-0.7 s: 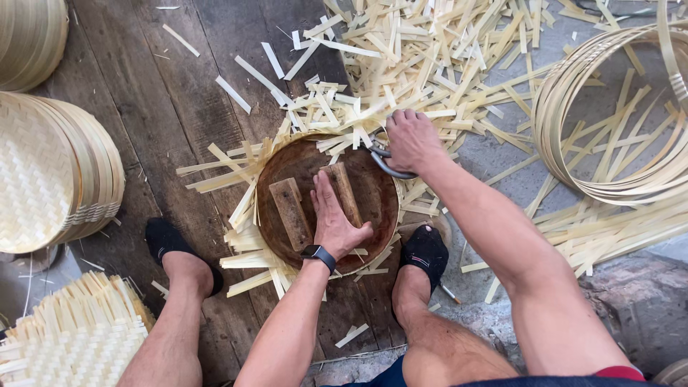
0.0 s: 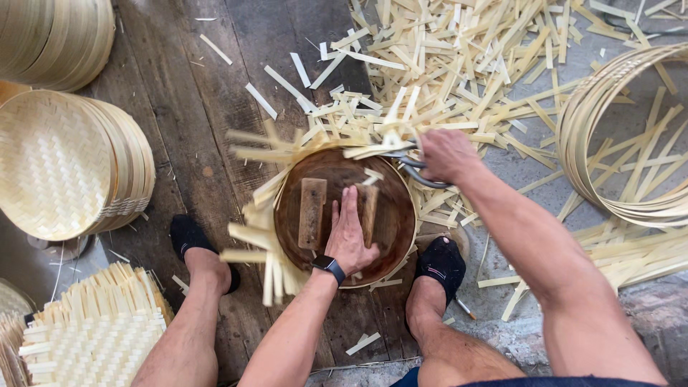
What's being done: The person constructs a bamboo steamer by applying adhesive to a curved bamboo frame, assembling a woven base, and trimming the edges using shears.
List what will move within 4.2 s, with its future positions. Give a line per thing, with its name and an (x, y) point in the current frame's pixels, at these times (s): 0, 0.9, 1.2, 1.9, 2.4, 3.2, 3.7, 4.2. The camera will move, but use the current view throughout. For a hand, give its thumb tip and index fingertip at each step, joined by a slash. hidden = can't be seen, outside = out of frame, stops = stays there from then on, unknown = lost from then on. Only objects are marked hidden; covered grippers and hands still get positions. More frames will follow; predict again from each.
round wooden mold with two handles in a bamboo frame: (345, 216) (341, 220) (341, 219) (336, 218) (334, 222) stops
gray metal shears: (406, 159) (386, 155) (399, 156) (394, 160) (393, 161) (401, 168) (411, 172) (410, 172)
left hand: (375, 245)/(350, 188) (359, 250)/(366, 205) (346, 259)/(369, 221) (356, 176)/(296, 212) (371, 198)/(299, 205) (378, 233)/(315, 190) (374, 255)/(328, 193) (368, 266)/(337, 196)
right hand: (428, 168)/(429, 148) (404, 164)/(412, 136) (409, 167)/(424, 147) (413, 170)/(415, 141) (414, 172)/(417, 152) (400, 181)/(412, 148) (424, 184)/(429, 155) (429, 181)/(435, 171)

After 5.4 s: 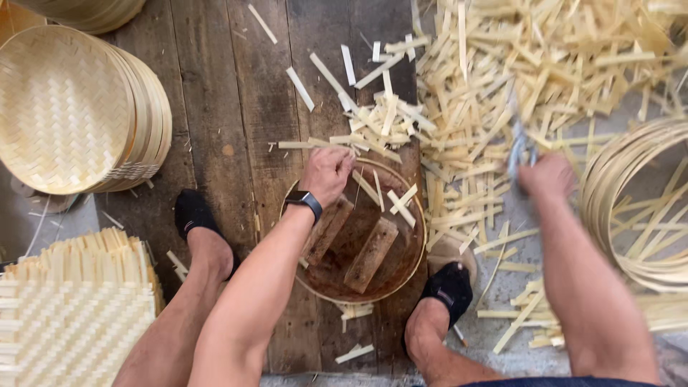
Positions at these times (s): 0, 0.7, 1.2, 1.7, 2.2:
gray metal shears: (519, 142) (501, 168) stops
left hand: (354, 156)/(349, 152) (379, 158)/(368, 160) (303, 196)/(294, 190) (297, 205)/(289, 200) (307, 264)/(307, 265)
right hand: (504, 167)/(527, 176) (424, 212)/(429, 212) (425, 234)/(429, 229) (426, 245)/(429, 241) (428, 242)/(431, 237)

